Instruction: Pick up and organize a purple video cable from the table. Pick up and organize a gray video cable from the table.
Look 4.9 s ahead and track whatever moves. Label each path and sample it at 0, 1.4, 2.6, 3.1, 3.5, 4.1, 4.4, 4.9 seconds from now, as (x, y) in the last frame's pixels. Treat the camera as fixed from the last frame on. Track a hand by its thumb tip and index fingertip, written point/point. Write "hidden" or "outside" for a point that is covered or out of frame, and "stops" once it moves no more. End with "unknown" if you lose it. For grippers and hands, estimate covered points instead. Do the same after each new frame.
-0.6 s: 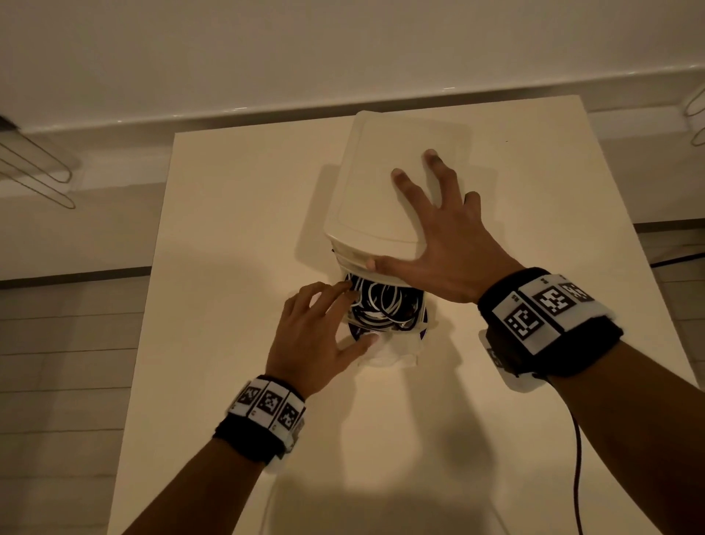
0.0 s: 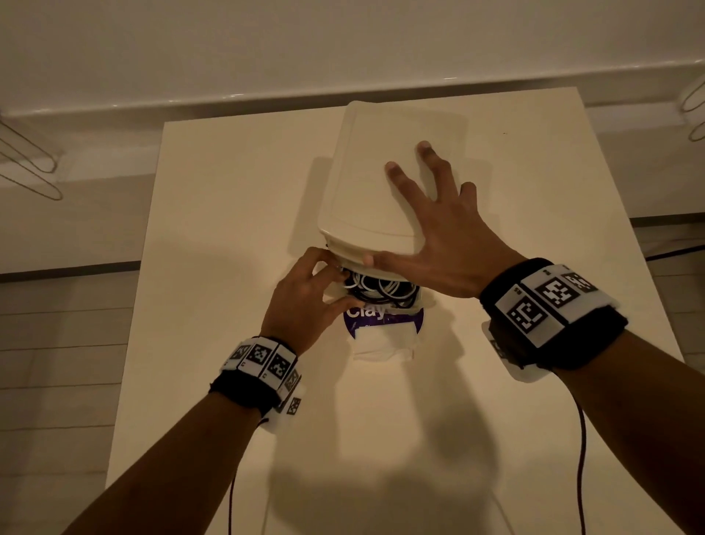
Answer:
white plastic drawer organizer: (391, 185) (388, 188) (385, 194) (387, 196) (387, 196) (384, 202) stops
left hand: (358, 304)/(341, 282) (369, 289)/(338, 273) (361, 298)/(332, 247) (361, 300)/(333, 252) (359, 303)/(335, 259) (353, 294)/(336, 262) (363, 296)/(331, 257) (362, 291)/(328, 259)
right hand: (367, 259)/(394, 164) (364, 267)/(390, 169) (381, 272)/(399, 167) (399, 310)/(427, 288) (389, 298)/(422, 298) (386, 302)/(416, 291) (383, 297)/(415, 293) (398, 294)/(420, 298)

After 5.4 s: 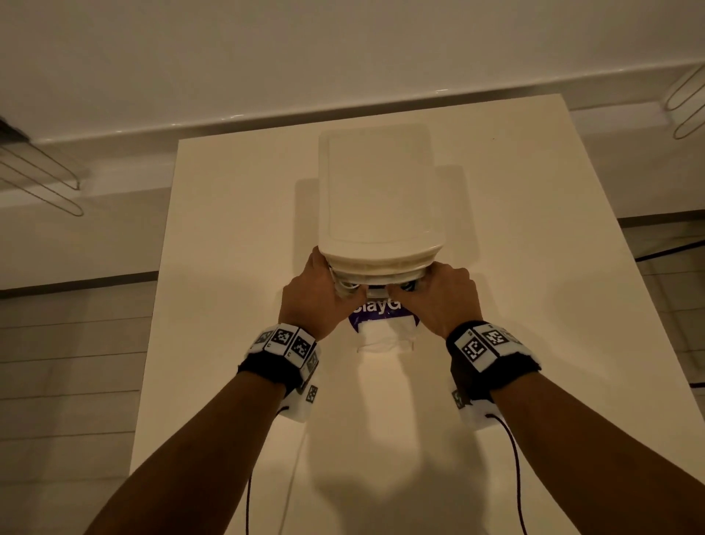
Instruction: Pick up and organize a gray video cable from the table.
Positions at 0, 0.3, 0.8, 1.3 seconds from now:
left hand: (366, 287)/(331, 257) (360, 308)/(339, 269) (349, 286)/(327, 266) (348, 282)/(331, 260)
right hand: (387, 286)/(418, 289) (416, 306)/(429, 253) (414, 283)/(420, 261) (413, 274)/(414, 254)

